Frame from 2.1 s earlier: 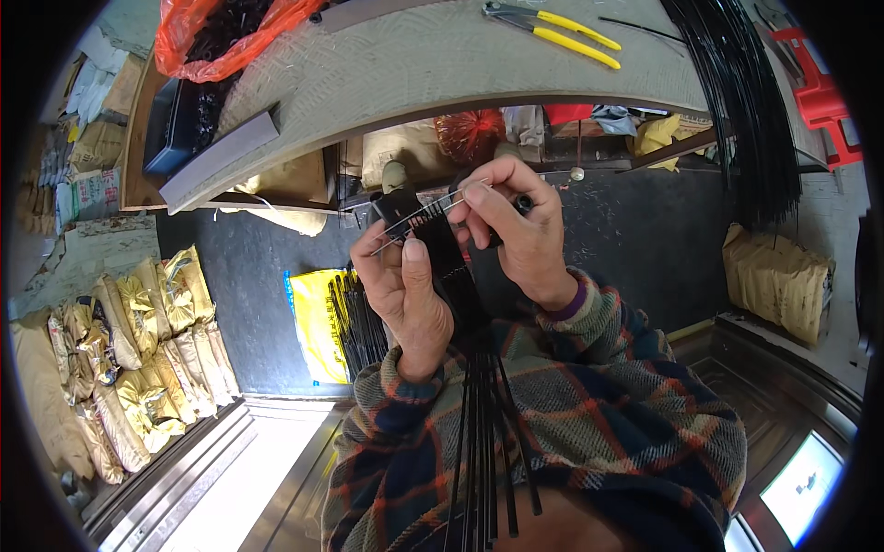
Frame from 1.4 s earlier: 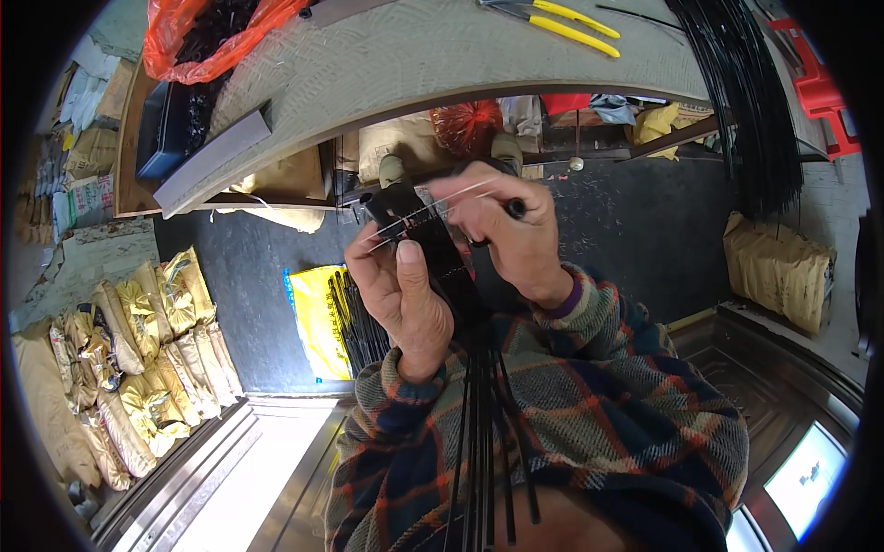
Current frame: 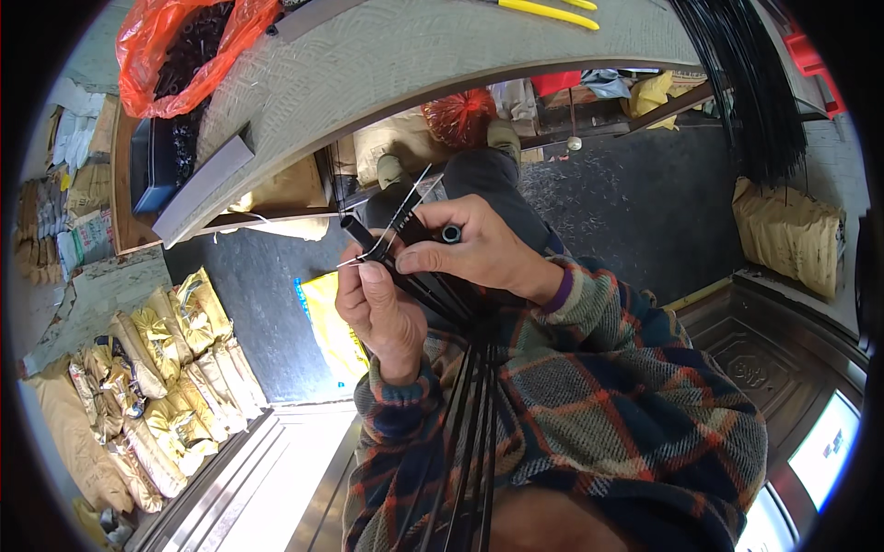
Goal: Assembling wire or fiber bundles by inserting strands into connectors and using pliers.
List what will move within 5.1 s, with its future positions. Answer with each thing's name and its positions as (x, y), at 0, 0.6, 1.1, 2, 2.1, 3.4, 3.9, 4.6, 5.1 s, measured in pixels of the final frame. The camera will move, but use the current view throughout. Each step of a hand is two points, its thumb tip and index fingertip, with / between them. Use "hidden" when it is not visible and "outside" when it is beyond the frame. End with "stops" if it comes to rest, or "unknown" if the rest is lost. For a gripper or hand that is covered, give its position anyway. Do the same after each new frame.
bundle of black ribs threaded on wire: (478, 338) (470, 351) (466, 354) (463, 351) (461, 355) (475, 339) (479, 338) (313, 307) (322, 333)
black plastic tube connector: (450, 233) (379, 189) (368, 190) (366, 201) (358, 211) (310, 246) (313, 248) (286, 257) (260, 302)
left hand: (366, 267)/(371, 233) (403, 252)/(387, 229) (407, 249)/(392, 215) (402, 249)/(384, 211) (398, 255)/(378, 217) (336, 289)/(351, 235) (339, 292)/(347, 226) (329, 287)/(284, 251) (296, 321)/(279, 296)
right hand: (401, 265)/(394, 253) (347, 230)/(335, 204) (370, 210)/(317, 173) (374, 212)/(310, 182) (371, 229)/(300, 197) (382, 280)/(382, 276) (384, 280)/(371, 275) (351, 287)/(356, 271) (326, 313)/(321, 291)

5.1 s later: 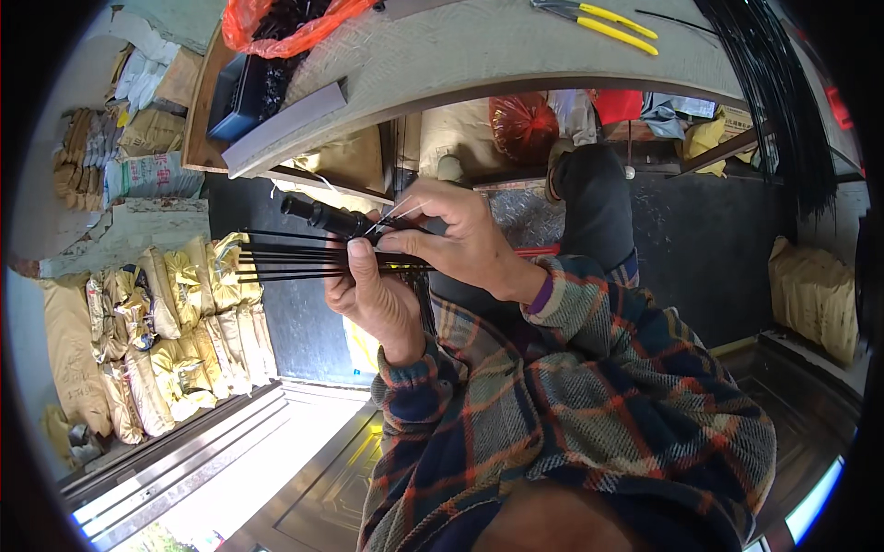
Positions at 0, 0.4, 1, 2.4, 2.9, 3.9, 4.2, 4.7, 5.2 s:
bundle of black ribs threaded on wire: (380, 262) (387, 273) (392, 276) (387, 275) (390, 277) (386, 291) (389, 293) (402, 277) (439, 243)
black plastic tube connector: (329, 218) (327, 234) (330, 243) (334, 268) (340, 270) (321, 282) (323, 287) (361, 261) (451, 224)
left hand: (360, 242)/(347, 220) (346, 255)/(347, 226) (349, 262)/(350, 242) (353, 288)/(381, 248) (354, 291)/(384, 253) (324, 306)/(364, 259) (326, 313)/(364, 267) (425, 245)/(404, 232) (489, 225)/(475, 222)
right hand: (390, 244)/(390, 222) (385, 259)/(393, 239) (393, 262)/(395, 246) (396, 280)/(402, 263) (406, 273)/(417, 258) (381, 295)/(388, 268) (386, 295)/(382, 256) (447, 243)/(424, 210) (606, 33)/(623, 22)

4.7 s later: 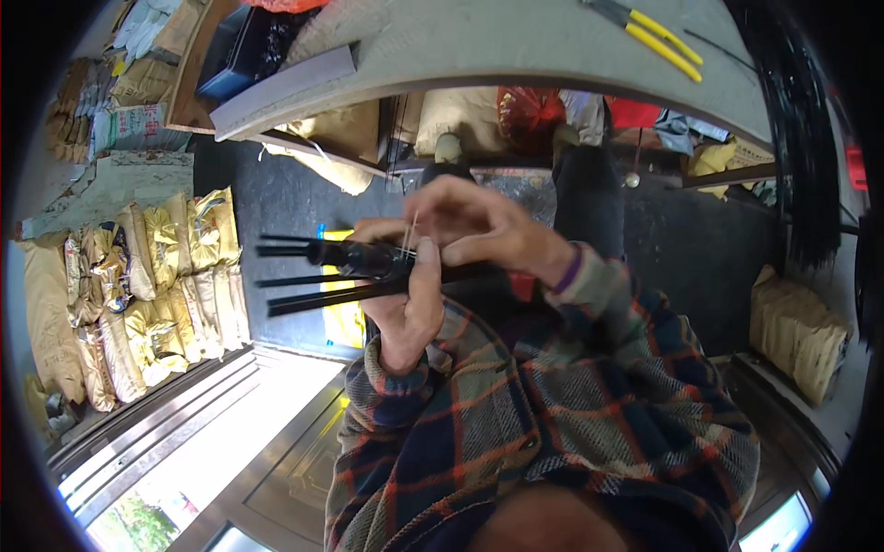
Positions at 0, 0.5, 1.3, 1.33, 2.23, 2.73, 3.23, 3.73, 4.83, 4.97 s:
bundle of black ribs threaded on wire: (401, 279) (445, 243) (438, 256) (438, 257) (454, 304) (458, 341) (445, 325) (444, 296) (396, 290) (409, 280)
black plastic tube connector: (356, 257) (460, 224) (454, 233) (455, 233) (483, 288) (483, 329) (472, 305) (465, 279) (366, 272) (371, 271)
yellow-handled pliers: (641, 30) (632, 22) (593, 203) (593, 203) (610, 286) (597, 334) (590, 305) (569, 252) (450, 229) (440, 155)
left hand: (430, 245)/(408, 229) (502, 231)/(488, 226) (483, 249)/(475, 232) (481, 247)/(474, 230) (510, 309)/(511, 247) (508, 363)/(536, 291) (518, 352)/(532, 279) (526, 304)/(498, 237) (443, 252)/(362, 193) (449, 251)/(387, 182)
right hand: (454, 246)/(432, 204) (649, 43)/(669, 36) (596, 164)/(568, 156) (594, 167)/(568, 158) (640, 315)/(608, 284) (623, 353)/(596, 308) (630, 347)/(599, 298) (596, 265)/(581, 236) (444, 269)/(457, 233) (442, 231)/(450, 209)

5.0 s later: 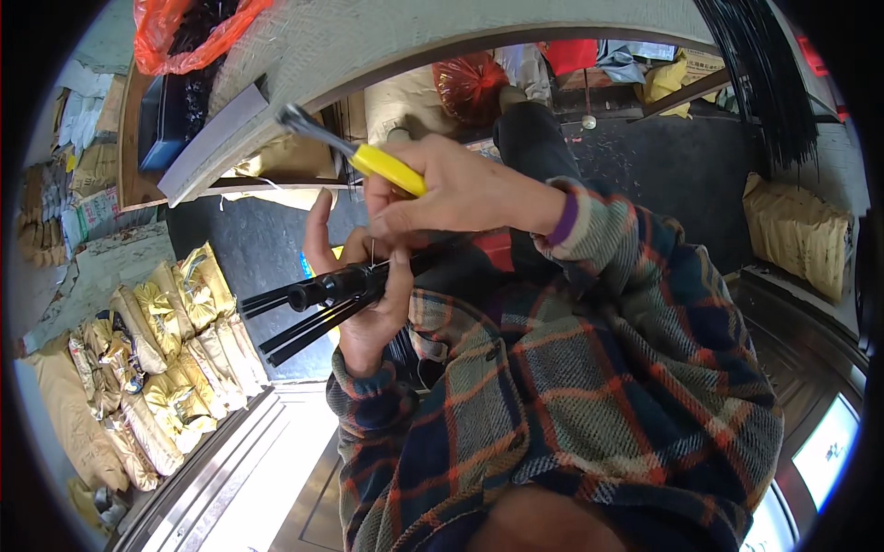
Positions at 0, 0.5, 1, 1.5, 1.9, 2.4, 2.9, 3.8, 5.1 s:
bundle of black ribs threaded on wire: (370, 287) (364, 284) (373, 304) (366, 314) (354, 297) (356, 270) (309, 248) (330, 268) (349, 232)
black plastic tube connector: (331, 288) (319, 294) (352, 315) (363, 313) (346, 287) (356, 238) (310, 207) (292, 236) (348, 205)
yellow-handled pliers: (362, 157) (433, 174) (498, 255) (514, 274) (465, 204) (491, 211) (424, 281) (437, 215) outside
left hand: (403, 247)/(323, 199) (397, 254)/(301, 196) (437, 318)/(387, 206) (429, 338)/(433, 254) (416, 286)/(394, 227) (324, 279)/(399, 203) (274, 245)/(374, 216) (286, 270)/(354, 218) (334, 217)/(381, 186)
right hand: (382, 232)/(386, 207) (434, 190)/(398, 171) (544, 256)/(495, 235) (566, 271)/(515, 269) (515, 186)/(476, 165) (533, 207)/(505, 188) (456, 284)/(455, 308) (456, 233)/(445, 204) outside

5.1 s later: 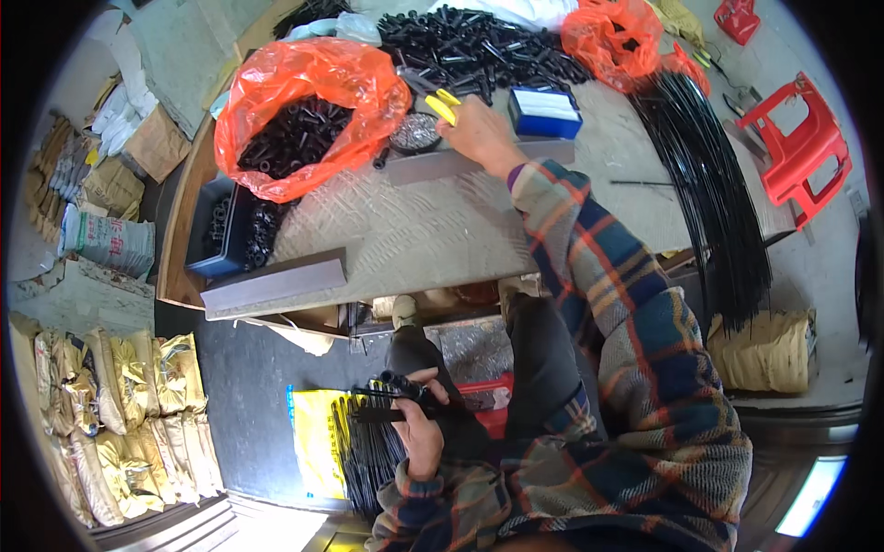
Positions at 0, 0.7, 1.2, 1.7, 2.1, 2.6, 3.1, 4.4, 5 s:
bundle of black ribs threaded on wire: (401, 408) (395, 401) (389, 400) (386, 414) (404, 474) (419, 478) (418, 469) (396, 467) (412, 465)
black plastic tube connector: (402, 386) (388, 381) (378, 379) (380, 388) (406, 442) (423, 445) (419, 437) (395, 441) (409, 440)
yellow-handled pliers: (437, 101) (419, 101) (414, 101) (442, 220) (463, 363) (500, 375) (524, 381) (467, 415) (502, 386)
left hand: (394, 396)/(427, 373) (382, 390)/(416, 370) (370, 388)/(407, 368) (371, 399)/(410, 372) (397, 470)/(431, 426) (417, 475)/(441, 425) (406, 466)/(450, 418) (388, 468)/(428, 421) (412, 468)/(438, 417)
right hand: (444, 125)/(457, 120) (423, 127)/(432, 113) (418, 124)/(426, 113) (436, 282)/(439, 285) (449, 438)/(440, 433) (464, 451)/(458, 441) (467, 418)/(469, 409) (454, 442)/(458, 430) (506, 394)/(500, 383)

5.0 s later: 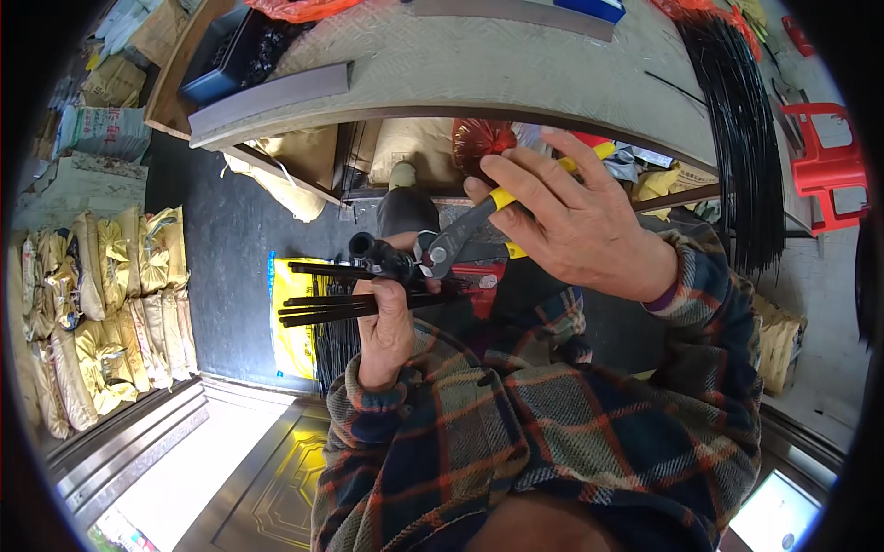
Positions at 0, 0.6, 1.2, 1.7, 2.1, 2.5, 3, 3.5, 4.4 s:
bundle of black ribs threaded on wire: (380, 293) (366, 294) (371, 300) (401, 254) (571, 200) (481, 223) (490, 223) (396, 216) (413, 237)
black plastic tube connector: (383, 257) (367, 256) (381, 275) (398, 240) (733, 229) hidden hidden hidden hidden
yellow-handled pliers: (504, 214) (486, 229) (513, 252) (554, 59) (565, 62) stops
left hand: (379, 285)/(422, 243) (361, 278)/(406, 225) (368, 305)/(420, 261) (433, 246)/(421, 228) (339, 186)/(374, 182) (500, 232)/(487, 186) (491, 202)/(474, 166) (427, 242)/(425, 221) (454, 253)/(452, 215)
right hand: (510, 219)/(504, 203) (500, 247)/(489, 229) (527, 275)/(509, 251) (534, 96)/(545, 76) (626, 206)/(585, 138) (456, 267)/(461, 257) (489, 219)/(506, 191) (352, 72)/(349, 77) (342, 29)/(344, 17)

